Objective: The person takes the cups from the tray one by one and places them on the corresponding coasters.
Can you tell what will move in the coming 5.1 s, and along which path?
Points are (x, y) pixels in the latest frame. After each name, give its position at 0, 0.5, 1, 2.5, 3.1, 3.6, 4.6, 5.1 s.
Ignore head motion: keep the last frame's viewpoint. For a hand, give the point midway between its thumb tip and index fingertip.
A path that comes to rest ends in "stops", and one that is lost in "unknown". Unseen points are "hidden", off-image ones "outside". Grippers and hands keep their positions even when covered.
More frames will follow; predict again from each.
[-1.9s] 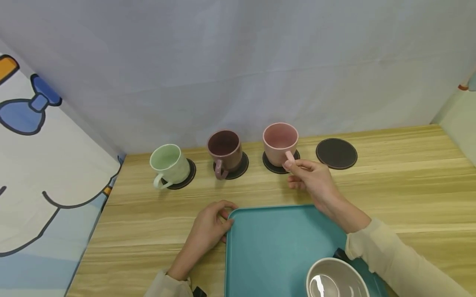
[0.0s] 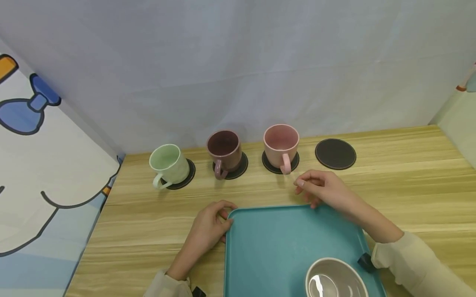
large beige cup: (335, 281) (335, 281) (335, 281) (335, 281) (335, 281) (336, 282) (336, 255) (344, 214)
right hand: (290, 182) (308, 192) (323, 215) (363, 280) outside outside (365, 276) (369, 239)

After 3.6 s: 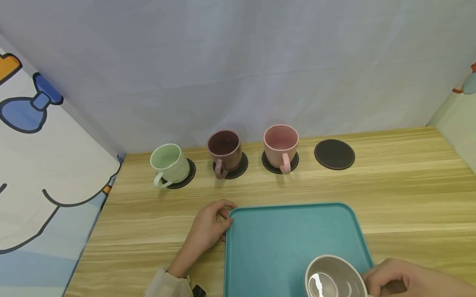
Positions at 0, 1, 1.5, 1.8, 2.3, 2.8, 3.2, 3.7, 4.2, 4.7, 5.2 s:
large beige cup: (335, 280) (335, 253) (343, 213) (348, 187) (346, 162) (346, 151) (346, 144) (345, 140) (345, 142) (343, 143) hidden
right hand: outside (363, 274) (367, 238) (365, 217) (357, 191) (352, 176) (350, 166) (349, 160) (349, 161) (345, 161) unknown

